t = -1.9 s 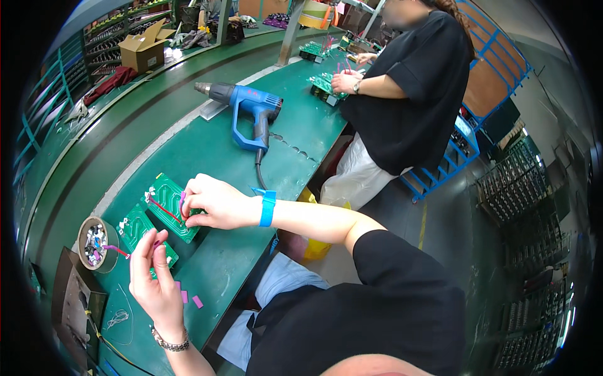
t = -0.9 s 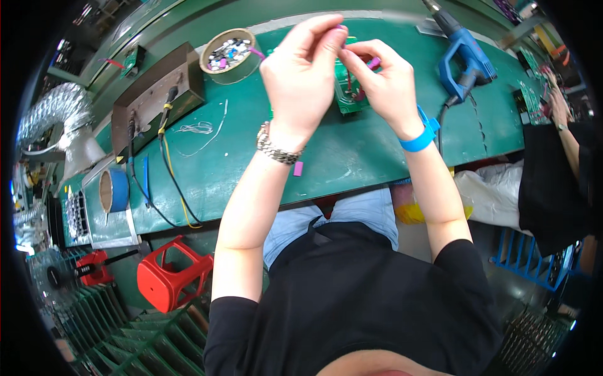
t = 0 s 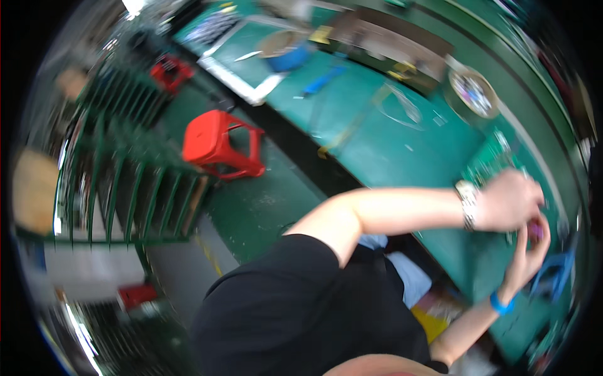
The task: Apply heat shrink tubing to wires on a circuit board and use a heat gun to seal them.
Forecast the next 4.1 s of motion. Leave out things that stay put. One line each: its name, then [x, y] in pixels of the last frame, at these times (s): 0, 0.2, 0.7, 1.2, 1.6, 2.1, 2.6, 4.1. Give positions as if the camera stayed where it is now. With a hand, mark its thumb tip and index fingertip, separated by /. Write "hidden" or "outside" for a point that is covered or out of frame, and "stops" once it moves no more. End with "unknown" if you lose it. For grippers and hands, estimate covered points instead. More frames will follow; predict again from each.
purple heat shrink sleeve: [436, 218] [436, 218] [436, 218] [434, 215] [515, 203] [521, 168] [516, 165] [519, 173]
left hand: [532, 220]/[532, 212] [508, 213]/[509, 209] [508, 210]/[508, 204] [457, 176]/[466, 172] [487, 178]/[495, 156] [507, 174]/[504, 163] [506, 173]/[504, 163] [506, 177]/[506, 170]
right hand: [526, 229]/[539, 218] [522, 228]/[534, 220] [515, 236]/[521, 227] [443, 234]/[443, 221] [511, 205]/[516, 195] [522, 175]/[527, 166] [521, 173]/[526, 166] [517, 181]/[519, 169]

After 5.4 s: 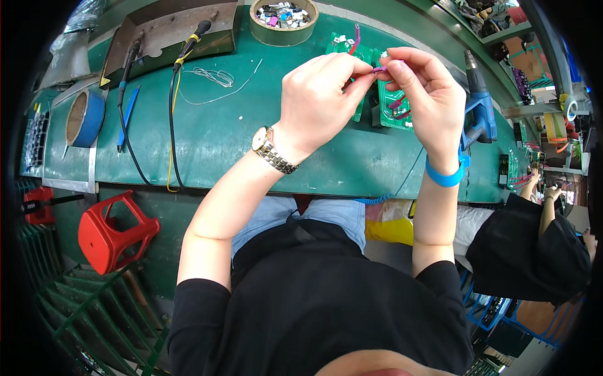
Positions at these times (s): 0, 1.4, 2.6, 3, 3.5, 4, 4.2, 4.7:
green circuit board with red wires: [351, 52] [351, 52] [351, 52] [351, 52] [351, 52] [351, 52] [341, 78] [357, 82]
purple heat shrink sleeve: [380, 70] [343, 95] hidden [380, 81] stops
purple heat shrink sleeve: hidden [317, 127] [339, 18] [347, 36] [336, 61] [371, 70] stops
left hand: [368, 75]/[366, 68] [303, 126]/[299, 113] [337, 10]/[342, 3] [344, 31]/[352, 20] [333, 63]/[338, 49] [320, 82]/[319, 58] [309, 82]/[298, 68] [324, 92]/[316, 77]
right hand: [393, 63]/[391, 49] [347, 97]/[351, 87] [344, 41]/[353, 38] [348, 48]/[355, 40] [413, 125]/[419, 107] [474, 138]/[480, 140] [469, 129]/[471, 138] [471, 121]/[466, 131]

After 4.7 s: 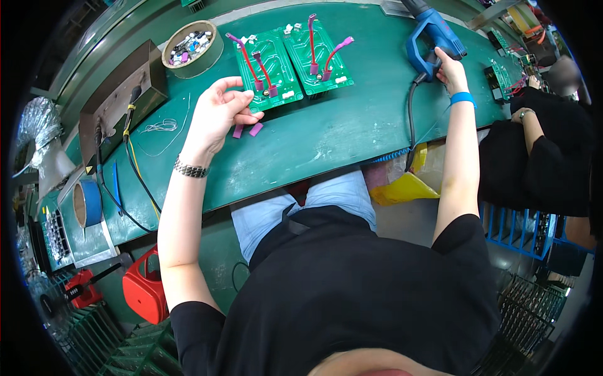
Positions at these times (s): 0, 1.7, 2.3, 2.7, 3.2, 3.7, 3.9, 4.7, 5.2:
blue heat gun: [436, 36] [484, 114] [480, 117] [474, 118] [467, 117] [462, 128] [461, 129] [451, 133] [418, 118]
green circuit board with red wires: [268, 70] [287, 44] stops
purple heat shrink sleeve: [259, 86] [259, 86] [259, 86] [259, 86] [259, 86] [259, 86] [259, 86] [259, 86] [283, 51]
left hand: [251, 92]/[245, 82] [265, 45]/[259, 26] [257, 38]/[255, 22] [256, 39]/[256, 23] [252, 43]/[253, 27] [251, 44]/[253, 29] [250, 45]/[252, 29] [248, 44]/[252, 29] [277, 48]/[274, 40]
right hand: [435, 47]/[436, 60] [489, 175]/[491, 155] [480, 179]/[483, 163] [473, 183]/[481, 163] [467, 184]/[473, 167] [465, 190]/[470, 177] [460, 193]/[464, 178] [452, 198]/[455, 183] [429, 182]/[428, 167]

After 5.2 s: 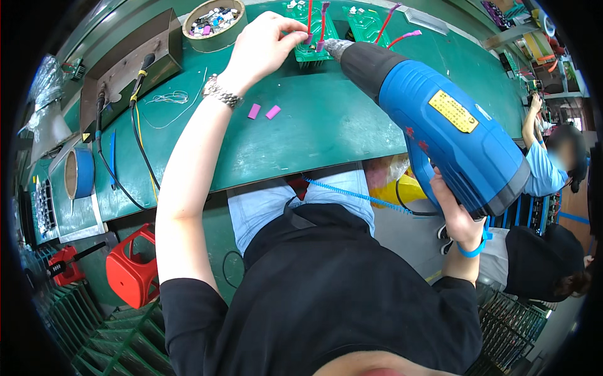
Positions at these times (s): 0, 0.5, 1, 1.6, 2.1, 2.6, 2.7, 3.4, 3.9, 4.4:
blue heat gun: [438, 122] [436, 122] [432, 127] [429, 127] [436, 127] [435, 127] [436, 127] [468, 120] [491, 123] [470, 54]
left hand: [302, 36]/[298, 29] [276, 27]/[276, 13] [262, 17]/[264, 5] [252, 18]/[256, 6] [255, 16]/[259, 5] [256, 18]/[260, 7] [257, 18]/[262, 6] [253, 20]/[257, 8] [240, 21]/[245, 10] [268, 43]/[267, 32]
right hand: [439, 185]/[439, 170] [433, 188]/[434, 172] [434, 189]/[435, 176] [434, 189]/[433, 179] [436, 188]/[436, 175] [431, 192]/[432, 176] [431, 191]/[432, 175] [463, 182]/[467, 164] [488, 164]/[484, 149] [470, 63]/[461, 61]

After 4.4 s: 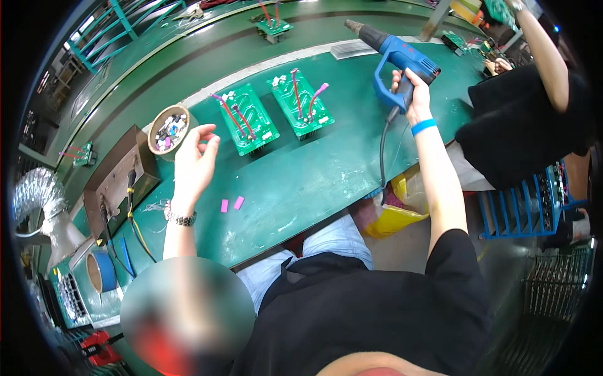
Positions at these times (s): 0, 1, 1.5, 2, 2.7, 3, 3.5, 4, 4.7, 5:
green circuit board with red wires: [247, 119] [255, 126] [306, 88] [443, 64] [436, 75] stops
green circuit board with red wires: [301, 103] [300, 89] [353, 80] [462, 73] [454, 94] stops
green circuit board with red wires: [274, 28] [274, 28] [274, 28] [294, 24] [281, 50] [261, 115] [252, 122] stops
purple heat shrink sleeve: [224, 205] [224, 205] [224, 205] [224, 205] [224, 205] [224, 205] hidden hidden [211, 97] [214, 100]
purple heat shrink sleeve: [238, 202] [238, 202] [238, 202] [238, 202] [238, 202] [238, 202] [246, 155] [261, 91] [256, 109] [257, 113]
left hand: [218, 139]/[215, 128] [243, 113]/[235, 86] [194, 107]/[189, 82] [285, 24]/[271, 15] [278, 17]/[281, 27] [252, 90]/[256, 107] [229, 197]/[224, 189] [225, 205]/[218, 201] [205, 104]/[207, 91] [211, 107]/[215, 93]
right hand: [408, 70]/[400, 72] [246, 112]/[254, 103] [342, 20]/[341, 26] [464, 43]/[465, 49] [462, 86]/[472, 80] [340, 137]/[336, 126] [253, 205]/[245, 198] [266, 88]/[259, 82] [261, 109]/[256, 99] [262, 114]/[257, 102]

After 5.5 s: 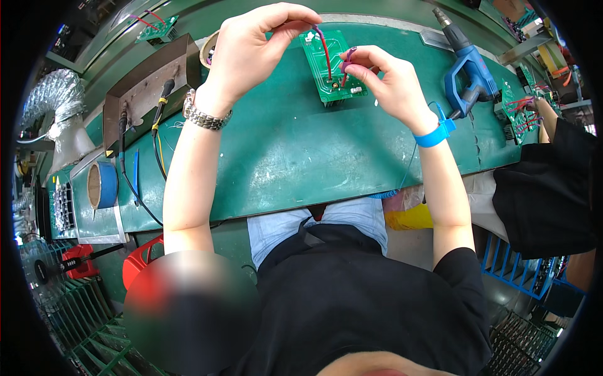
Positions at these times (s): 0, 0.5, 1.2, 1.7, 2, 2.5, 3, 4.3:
blue heat gun: [473, 70] [473, 70] [473, 70] [473, 70] [473, 70] [473, 70] [480, 75] [481, 101]
green circuit board with red wires: [334, 66] [334, 66] [334, 66] [329, 65] [331, 68] [332, 67] [339, 62] [349, 38]
purple heat shrink sleeve: [315, 26] [323, 36] [328, 32] [330, 73] [327, 73] [331, 72] [334, 72] [345, 42]
purple heat shrink sleeve: [346, 67] [344, 72] [345, 86] [348, 84] stops
left hand: [301, 29]/[311, 19] [316, 41]/[324, 29] [326, 41]/[325, 36] [331, 78]/[326, 70] [324, 76]/[322, 68] [327, 79]/[321, 76] [319, 66]/[311, 63] [342, 42]/[340, 38]
right hand: [349, 68]/[348, 56] [348, 73]/[346, 62] [351, 86]/[353, 77] [338, 85]/[341, 60] [376, 84]/[374, 61] [463, 96]/[468, 89] [472, 80]/[470, 89] [481, 174]/[488, 153]

